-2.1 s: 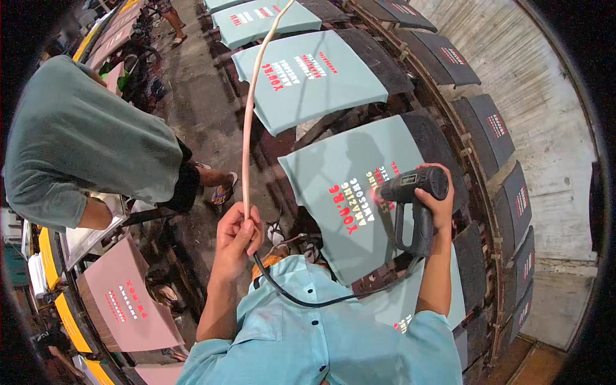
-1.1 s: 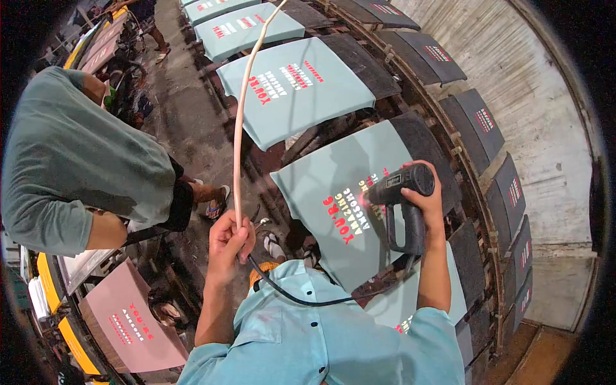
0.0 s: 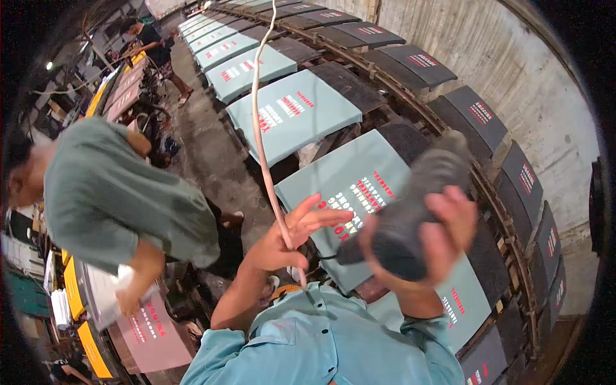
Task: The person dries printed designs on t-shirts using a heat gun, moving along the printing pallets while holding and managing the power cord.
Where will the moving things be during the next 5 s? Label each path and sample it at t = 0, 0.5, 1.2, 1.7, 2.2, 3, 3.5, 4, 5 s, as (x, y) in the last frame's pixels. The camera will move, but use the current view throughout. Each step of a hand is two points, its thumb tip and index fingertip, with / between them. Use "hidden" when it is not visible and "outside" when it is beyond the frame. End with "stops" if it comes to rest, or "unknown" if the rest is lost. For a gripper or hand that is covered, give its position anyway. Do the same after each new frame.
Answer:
black heat gun: (422, 207) (311, 160) (279, 162) (322, 138) (309, 70) (306, 47) (272, 66) (276, 77) (261, 70)
white and black power cord: (281, 219) (241, 154) (213, 152) (262, 163) (240, 83) (210, 86) (201, 84) (209, 81) (197, 79)
left hand: (309, 262)/(323, 196) (304, 224)/(295, 186) (270, 219)/(265, 185) (305, 192)/(301, 179) (241, 86)/(269, 69) (217, 89)/(234, 85) (207, 86)/(211, 81) (211, 85)/(216, 78) (196, 83)/(203, 75)
right hand: (384, 231)/(430, 223) (360, 204)/(393, 174) (327, 179)/(343, 159) (309, 198)/(391, 142) (294, 90)/(326, 59) (294, 42)/(326, 36) (270, 58)/(290, 53) (274, 73)/(291, 67) (261, 66)/(273, 58)

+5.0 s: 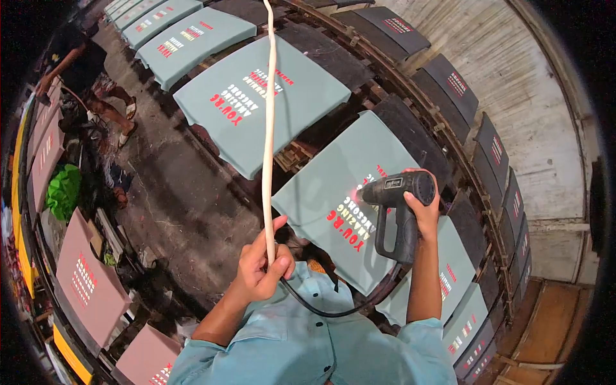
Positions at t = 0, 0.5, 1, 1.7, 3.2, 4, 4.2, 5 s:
black heat gun: (398, 194) (425, 217) (415, 246) (383, 225) (418, 221) (313, 66) (241, 89) (214, 63)
white and black power cord: (269, 231) (319, 251) (321, 257) (249, 275) (304, 299) (73, 188) (76, 173) (85, 129)
left hand: (285, 256)/(280, 215) (331, 273)/(331, 236) (333, 272)/(329, 236) (267, 286)/(253, 251) (323, 311)/(312, 283) (80, 194)/(83, 191) (81, 178)/(84, 176) (91, 132)/(93, 132)
right hand: (405, 192)/(416, 170) (428, 217)/(436, 195) (420, 250)/(429, 223) (387, 224)/(398, 197) (423, 217)/(432, 195) (323, 53)/(351, 24) (242, 82)/(257, 56) (213, 58)/(224, 41)

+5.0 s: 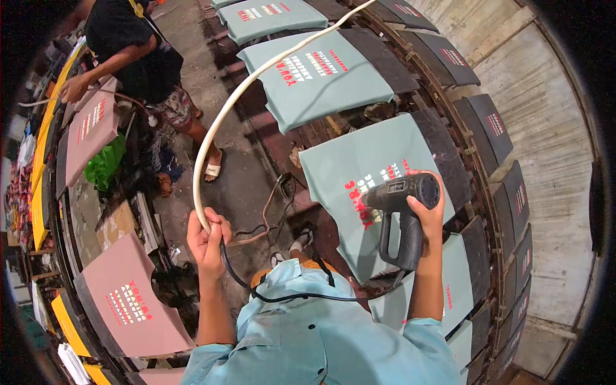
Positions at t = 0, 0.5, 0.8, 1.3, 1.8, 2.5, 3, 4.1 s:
black heat gun: (403, 199) (392, 168) (398, 176) (416, 216) (442, 203) (422, 153) (437, 188) (306, 41)
white and black power cord: (198, 207) (214, 199) (213, 203) (220, 205) (246, 168) (237, 154) (246, 129) (159, 26)
left hand: (215, 223)/(216, 219) (230, 214)/(229, 209) (228, 220)/(229, 215) (235, 223)/(234, 219) (262, 188)/(259, 185) (255, 174)/(252, 172) (263, 149)/(259, 147) (166, 26)/(168, 28)
right hand: (408, 198)/(419, 173) (396, 166)/(405, 140) (402, 174)/(412, 150) (419, 217)/(433, 192) (448, 200)/(459, 185) (427, 150)/(435, 132) (442, 188)/(452, 170) (304, 39)/(316, 25)

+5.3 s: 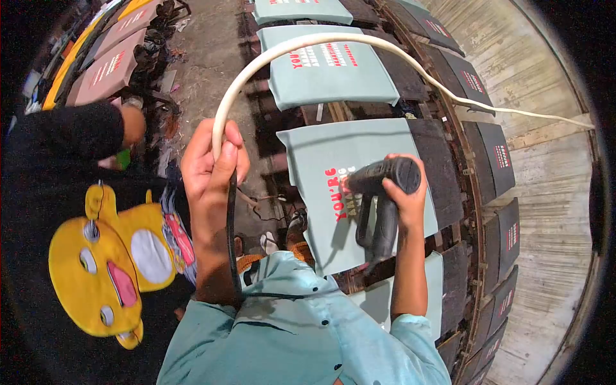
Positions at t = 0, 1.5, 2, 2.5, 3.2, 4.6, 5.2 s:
black heat gun: (382, 187) (407, 159) (433, 202) (336, 37) (303, 6) (336, 14) (329, 3)
white and black power cord: (218, 130) (238, 67) (263, 36) outside outside outside outside
left hand: (233, 136)/(233, 134) (246, 79)/(246, 82) (268, 44)/(269, 48) outside outside outside outside
right hand: (383, 182)/(398, 158) (412, 154)/(426, 138) (451, 203)/(462, 191) (341, 32)/(361, 28) (303, 3)/outside (337, 11)/(354, 10) (330, 1)/outside

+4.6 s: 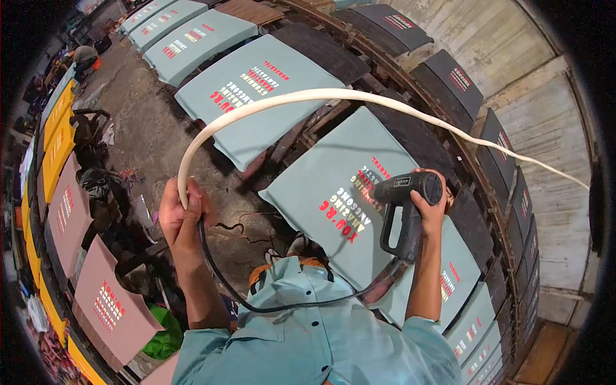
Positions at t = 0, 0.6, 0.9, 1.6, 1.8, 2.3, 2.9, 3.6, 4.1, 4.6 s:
black heat gun: (406, 194) (392, 176) (420, 202) (229, 80) (224, 74) (205, 62) (214, 57) (238, 42) (236, 31) (270, 43)
white and black power cord: (182, 183) (183, 171) (209, 133) (87, 86) (78, 82) (95, 66) (112, 56) (129, 35) (134, 28) (148, 22)
left hand: (194, 191)/(196, 190) (193, 180)/(198, 183) (218, 142)/(221, 148) (87, 89)/(91, 90) (77, 85)/(82, 84) (95, 65)/(99, 68) (112, 56)/(116, 58) (130, 37)/(132, 38) (135, 31)/(137, 32) (147, 26)/(149, 26)
right hand: (409, 195)/(422, 173) (396, 178)/(406, 149) (423, 203)/(437, 182) (228, 76)/(248, 55) (222, 68)/(240, 49) (203, 56)/(219, 41) (210, 56)/(229, 42) (238, 38)/(255, 26) (234, 29)/(252, 18) (274, 32)/(296, 29)

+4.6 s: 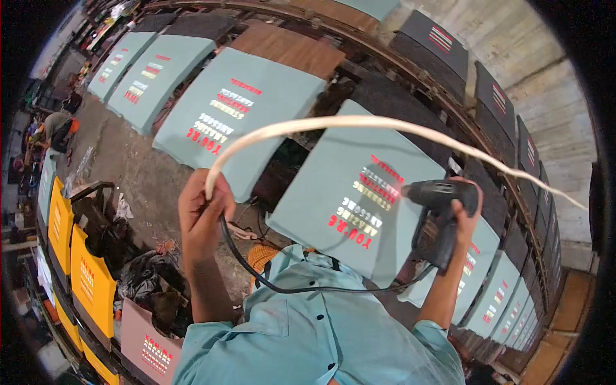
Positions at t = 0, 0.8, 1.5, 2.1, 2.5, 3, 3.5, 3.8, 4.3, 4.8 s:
black heat gun: (441, 202) (183, 129) (151, 107) (167, 106) (194, 107) (193, 80) (179, 72) (214, 89) (165, 15) (102, 85)
white and black power cord: (213, 173) (83, 228) (72, 196) (77, 193) (81, 178) (83, 164) (78, 168) (78, 170) (74, 141) (51, 141)
left hand: (223, 190)/(226, 187) (79, 230)/(80, 218) (72, 201)/(72, 185) (77, 196)/(78, 183) (81, 182)/(81, 168) (83, 170)/(83, 153) (78, 174)/(78, 157) (78, 172)/(79, 160) (71, 148)/(76, 134) (49, 144)/(53, 138)
right hand: (456, 202)/(464, 182) (180, 125)/(194, 95) (149, 103)/(159, 79) (162, 103)/(178, 78) (189, 104)/(209, 80) (191, 74)/(205, 55) (176, 68)/(189, 49) (213, 77)/(232, 56) (152, 2)/outside (100, 82)/(109, 65)

